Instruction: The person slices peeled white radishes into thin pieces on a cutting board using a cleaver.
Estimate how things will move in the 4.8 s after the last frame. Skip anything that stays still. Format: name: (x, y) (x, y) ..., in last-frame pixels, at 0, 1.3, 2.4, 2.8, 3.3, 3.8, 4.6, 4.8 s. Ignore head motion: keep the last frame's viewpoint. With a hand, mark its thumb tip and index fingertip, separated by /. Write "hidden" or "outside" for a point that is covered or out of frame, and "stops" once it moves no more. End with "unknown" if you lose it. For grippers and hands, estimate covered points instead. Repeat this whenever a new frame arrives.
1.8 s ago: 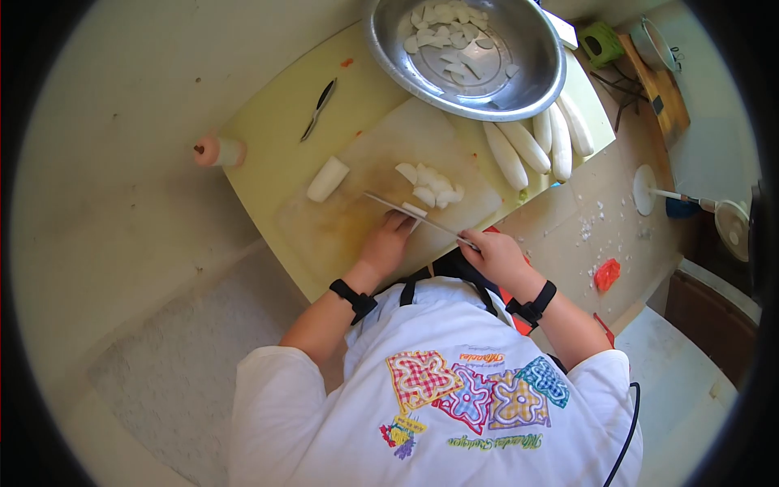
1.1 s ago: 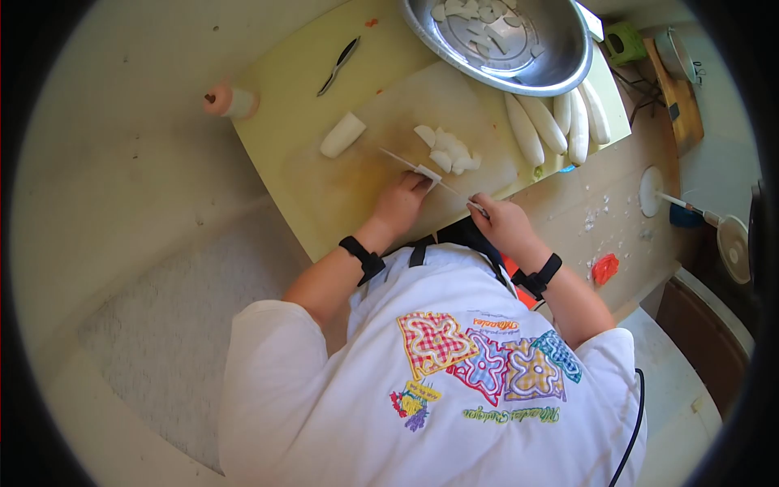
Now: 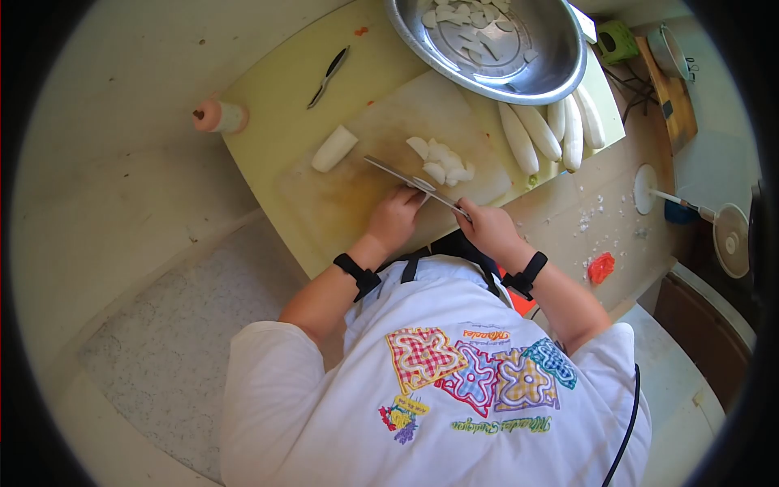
steel cleaver: (419, 186) (441, 170) (422, 198) (420, 197) (419, 194) (406, 184) (436, 196) (419, 186)
left hand: (416, 209)/(425, 193) (404, 231)/(407, 223) (414, 205)/(412, 197) stops
right hand: (457, 216)/(464, 212) (470, 212)/(474, 203) (462, 228)/(470, 223) (461, 229)/(468, 222) (460, 228)/(470, 224) (448, 214)/(460, 212) (473, 223)/(482, 221) (456, 213)/(465, 212)

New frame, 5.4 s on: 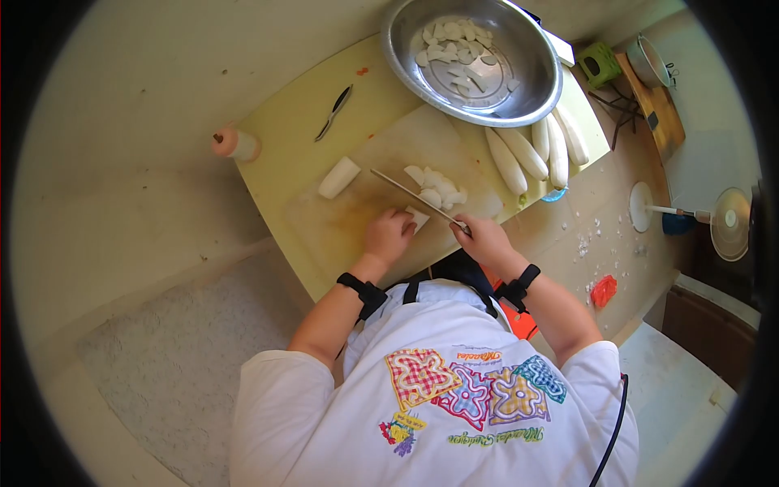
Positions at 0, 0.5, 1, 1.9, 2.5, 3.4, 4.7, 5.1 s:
left hand: (413, 226)/(411, 220) (414, 220)/(412, 217) (414, 219)/(414, 215) (412, 216)/(411, 214) (413, 217)/(412, 215) (396, 224)/(391, 215) (413, 221)/(412, 217) (412, 221)/(412, 217)

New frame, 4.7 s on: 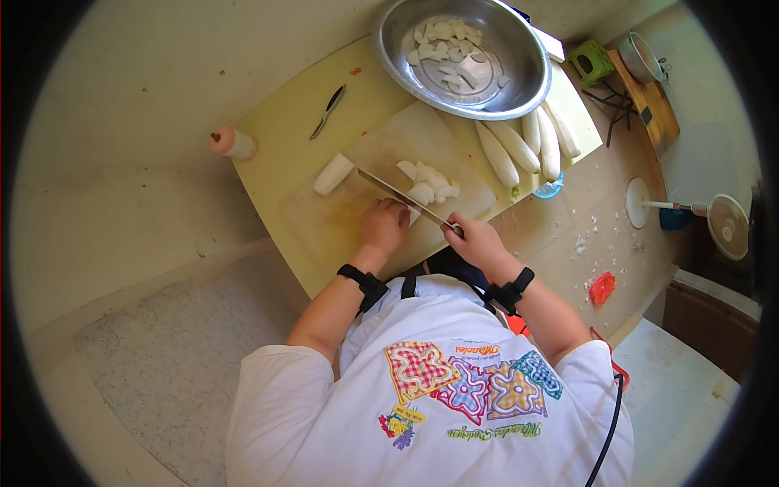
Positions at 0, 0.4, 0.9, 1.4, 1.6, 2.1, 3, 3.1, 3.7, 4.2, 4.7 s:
left hand: (406, 214)/(405, 210) (405, 214)/(406, 210) (405, 212)/(405, 210) (407, 212)/(406, 210) (405, 212)/(405, 211) (406, 211)/(406, 209) (406, 212)/(406, 211) (406, 212)/(406, 211) (403, 233)/(396, 210) (404, 226)/(402, 216) (403, 221)/(405, 214)

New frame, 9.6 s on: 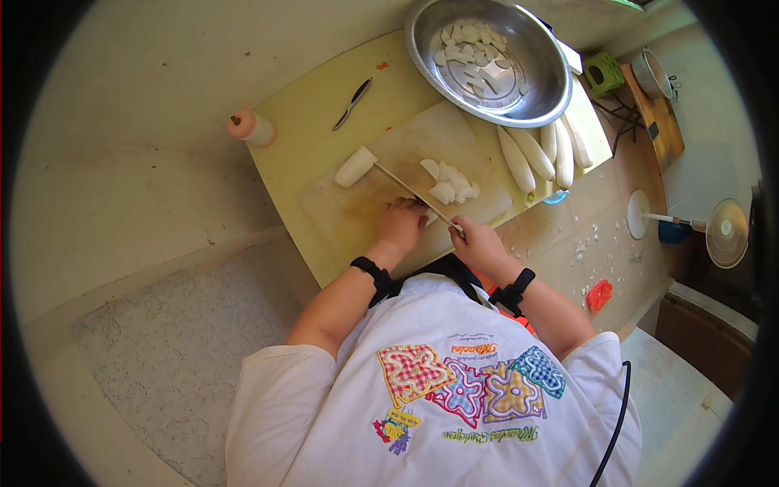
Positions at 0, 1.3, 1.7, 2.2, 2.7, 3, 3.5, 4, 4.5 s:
steel cleaver: (419, 197) (420, 196) (429, 185) (433, 203) (445, 212) (447, 217) (453, 216) (451, 224) (445, 225)
peeled white radish chunk: (425, 217) (425, 217) (421, 216) (437, 235) (437, 235) (437, 235) (437, 235) hidden hidden
left hand: (425, 220)/(424, 214) (425, 220)/(423, 216) (412, 223)/(407, 212) (440, 235)/(449, 223) (458, 223)/(458, 214) (454, 218)/(454, 206) (434, 198)/(433, 185) (437, 190)/(428, 188) (461, 207)/(465, 201)
right hand: (452, 231)/(453, 223) (452, 227)/(455, 225) (458, 218)/(465, 217) (477, 234)/(484, 221) (485, 234)/(496, 221) (482, 235)/(490, 221) (486, 236)/(495, 221) (486, 241)/(495, 227) (484, 241)/(492, 229)

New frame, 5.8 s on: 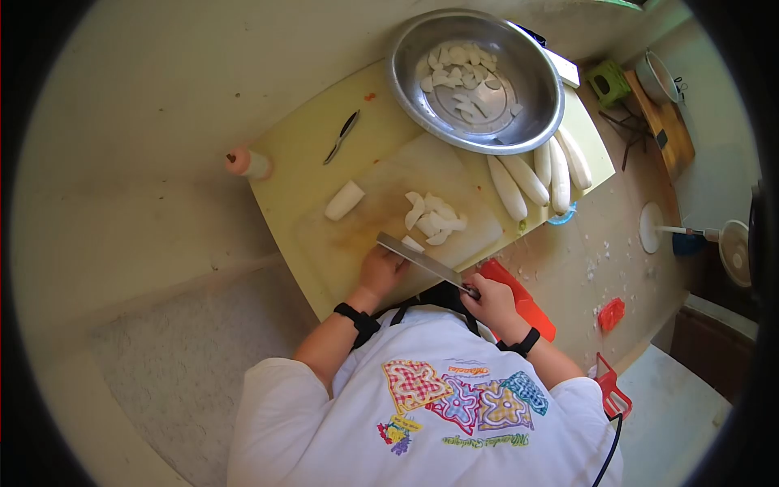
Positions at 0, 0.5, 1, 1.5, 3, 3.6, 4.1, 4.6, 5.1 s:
steel cleaver: (424, 262) (425, 260) (427, 258) (428, 257) (429, 254) (427, 248) (443, 255) (450, 268) (463, 277)
thin white radish slice: hidden hidden hidden hidden hidden (415, 238) (426, 231) (439, 239) (426, 218)
left hand: (407, 260)/(406, 252) (408, 259)/(408, 249) (408, 258)/(411, 248) (408, 255)/(411, 247) (409, 255)/(409, 251) (398, 255)/(396, 249) (406, 239)/(406, 223) (430, 242)/(424, 239) (427, 213)/(421, 212)

